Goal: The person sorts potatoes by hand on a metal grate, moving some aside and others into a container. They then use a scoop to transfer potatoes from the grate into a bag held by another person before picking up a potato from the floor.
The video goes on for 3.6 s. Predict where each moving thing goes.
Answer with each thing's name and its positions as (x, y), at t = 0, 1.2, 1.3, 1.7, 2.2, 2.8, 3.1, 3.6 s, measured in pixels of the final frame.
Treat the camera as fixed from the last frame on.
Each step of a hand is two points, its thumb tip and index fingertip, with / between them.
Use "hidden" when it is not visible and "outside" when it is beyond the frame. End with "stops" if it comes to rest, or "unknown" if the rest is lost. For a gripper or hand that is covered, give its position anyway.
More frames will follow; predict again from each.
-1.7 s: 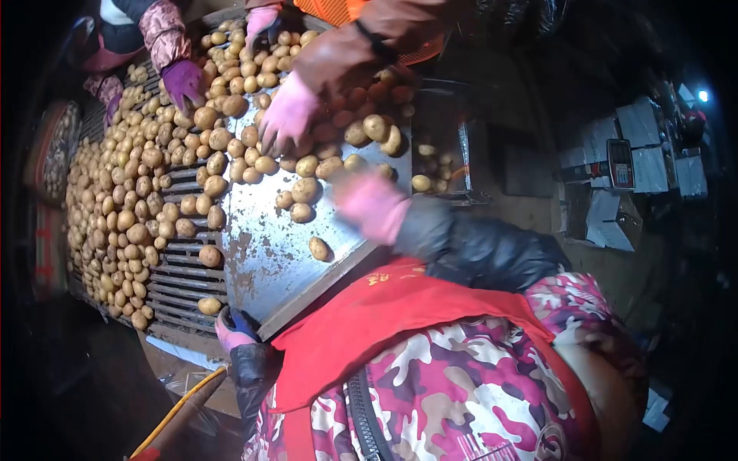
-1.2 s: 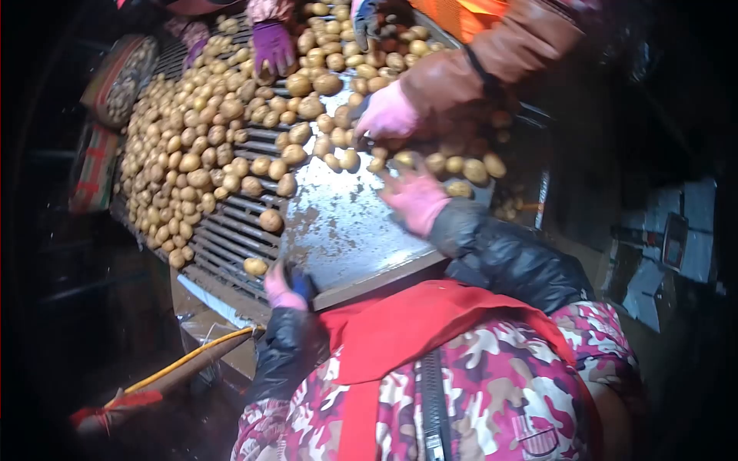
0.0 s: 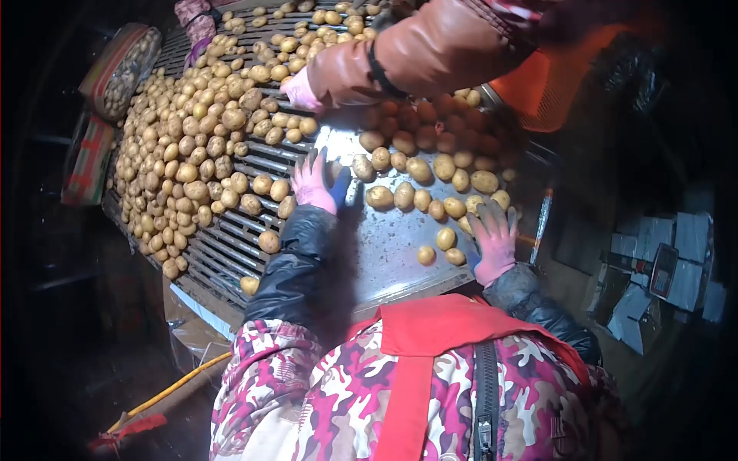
bunch of yellow potatoes: (452, 219) (438, 201) (437, 207) (444, 239) (430, 234) (451, 216) (486, 186) hidden
left hand: (349, 174)/(330, 151) (465, 216)/(470, 186) (463, 233)/(475, 210) (411, 268)/(416, 230) (341, 254)/(317, 227) (420, 205)/(397, 170) (470, 224)/(459, 181) (358, 261)/(347, 221)
right hand: (469, 242)/(472, 218) (470, 242)/(483, 215) (470, 244)/(482, 215) (472, 245)/(482, 214) (471, 240)/(482, 212) (420, 269)/(421, 270) (474, 240)/(470, 233) (444, 279)/(436, 260)

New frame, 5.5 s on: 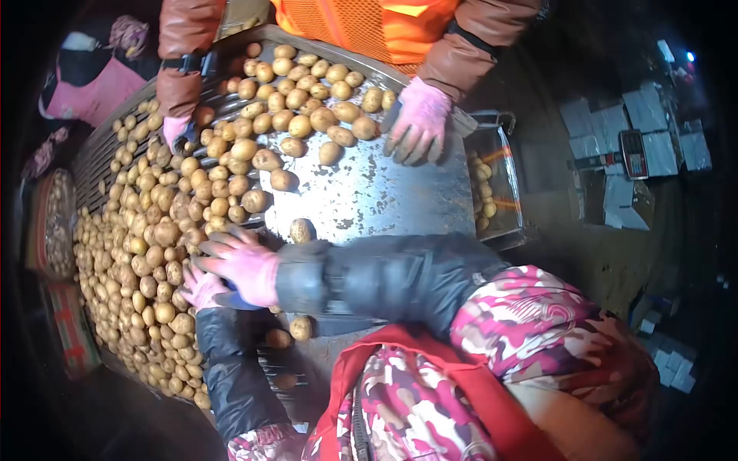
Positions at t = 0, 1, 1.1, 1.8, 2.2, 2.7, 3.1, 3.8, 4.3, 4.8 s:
dirty metal scoop: hidden (147, 224) (154, 203) (176, 170) (503, 235) (488, 199) (485, 197) (416, 153) (375, 126) (321, 80)
left hand: (232, 272)/(209, 253) (147, 269)/(150, 264) (155, 254)/(163, 251) (159, 234)/(164, 228) (434, 310)/(445, 296) (393, 225)/(407, 193) (516, 205)/(510, 168) (446, 152)/(434, 115) (397, 116)/(387, 86) (313, 58)/(312, 48)
right hand: (224, 297)/(200, 262) (300, 283)/(286, 263) (321, 277)/(310, 257) (463, 244)/(455, 235) (547, 158)/(522, 172) (567, 242)/(540, 206) (546, 240)/(533, 215) (491, 189)/(480, 170) (447, 142)/(435, 135) (369, 75)/(360, 75)

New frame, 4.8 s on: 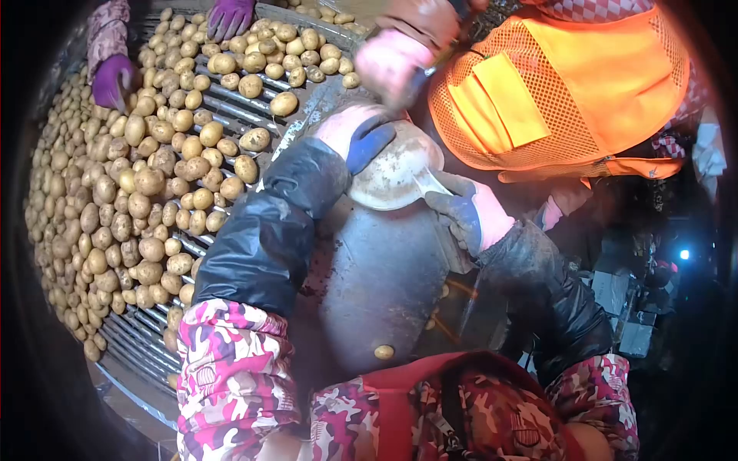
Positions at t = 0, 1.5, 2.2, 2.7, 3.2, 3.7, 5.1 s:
dirty metal scoop: (386, 161) (408, 182) (371, 205) (350, 108) (380, 160) (474, 335) (379, 249)
left hand: (396, 133)/(399, 117) (425, 164)/(419, 143) (397, 170)/(407, 162) (349, 69)/(350, 67) (386, 133)/(385, 109) (514, 357)/(519, 332) (393, 241)/(397, 210)
right hand: (434, 197)/(423, 186) (482, 216)/(467, 197) (441, 256)/(424, 250) (384, 151)/(378, 145) (427, 206)/(416, 189) (519, 365)/(514, 356) (420, 294)/(418, 274)

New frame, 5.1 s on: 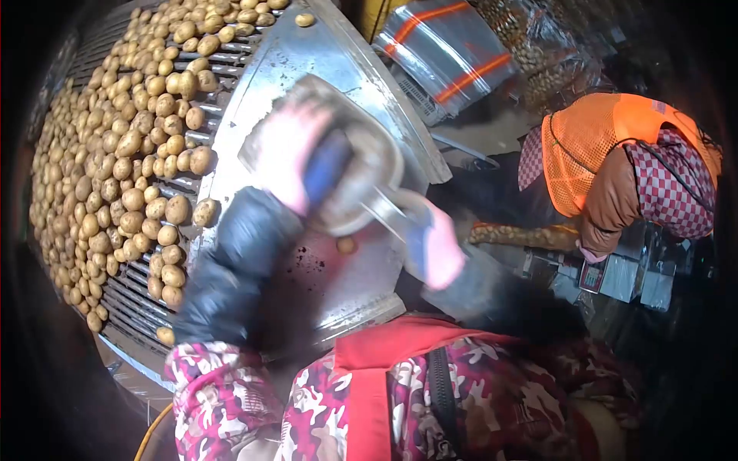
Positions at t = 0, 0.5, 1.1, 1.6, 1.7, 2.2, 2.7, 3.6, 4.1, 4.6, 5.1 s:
dirty metal scoop: (331, 159) (453, 270) (406, 221) (317, 69) (319, 56) (365, 149) (453, 220) (244, 239) (198, 247) (430, 218) (300, 294)
left hand: (340, 146)/(338, 108) (438, 309)/(463, 295) (404, 274)/(417, 219) (322, 73)/(306, 38) (324, 56)/(300, 27) (392, 159)/(362, 106) (504, 241)/(494, 209) (271, 247)/(248, 209) (190, 246)/(173, 192) (485, 222)/(465, 193) (349, 301)/(318, 273)
right hand: (390, 215)/(388, 193) (515, 322)/(496, 318) (473, 276)/(454, 277) (394, 76)/(381, 74) (389, 55)/(378, 48) (440, 160)/(427, 144) (530, 222)/(521, 208) (321, 245)/(323, 230) (243, 241)/(244, 216) (507, 207)/(499, 195) (388, 284)/(383, 271)

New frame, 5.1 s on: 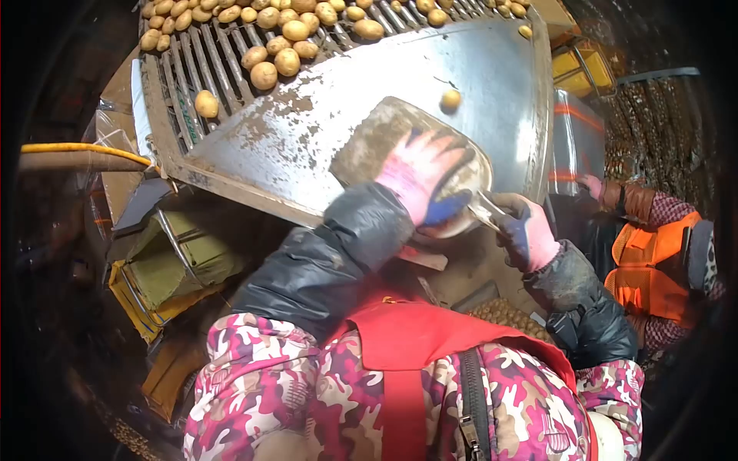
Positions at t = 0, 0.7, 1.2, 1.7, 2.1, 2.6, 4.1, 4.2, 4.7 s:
dirty metal scoop: (413, 164) (534, 93) (580, 181) (474, 195) (470, 147) (491, 234) (473, 138) (446, 149) (307, 144)
left hand: (463, 195)/(466, 151) (489, 225)/(496, 219) (459, 88)/(466, 78) (301, 74)/(314, 60) (444, 160)/(464, 134) (372, 82)/(381, 55) (452, 116)/(461, 85) (496, 164)/(506, 132) (359, 152)/(356, 106)
right hand: (490, 213)/(484, 205) (591, 167)/(585, 143) (596, 255)/(593, 241) (519, 255)/(515, 242) (520, 209)/(512, 194) (519, 310)/(510, 302) (532, 201)/(525, 192) (536, 203)/(528, 193) (410, 169)/(404, 159)

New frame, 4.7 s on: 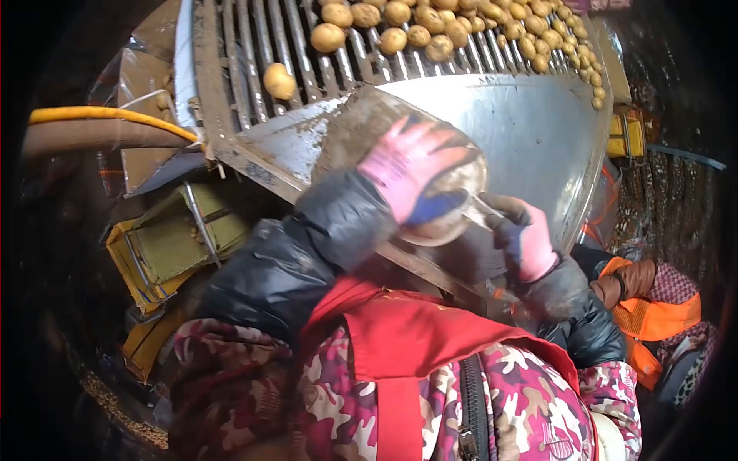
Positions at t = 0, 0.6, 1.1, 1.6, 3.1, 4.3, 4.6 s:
dirty metal scoop: (398, 161) (363, 137) (380, 162) (558, 237) (304, 119) (429, 148) (490, 93)
left hand: (456, 194)/(465, 149) (400, 134)/(413, 104) (400, 153)/(414, 128) (587, 281)/(604, 250) (347, 146)/(341, 88) (445, 179)/(474, 151) (508, 103)/(525, 86)
right hand: (486, 216)/(480, 202) (432, 207)/(430, 193) (414, 235)/(415, 210) (590, 292)/(589, 280) (389, 177)/(388, 160) (458, 233)/(454, 221) (515, 158)/(510, 151)

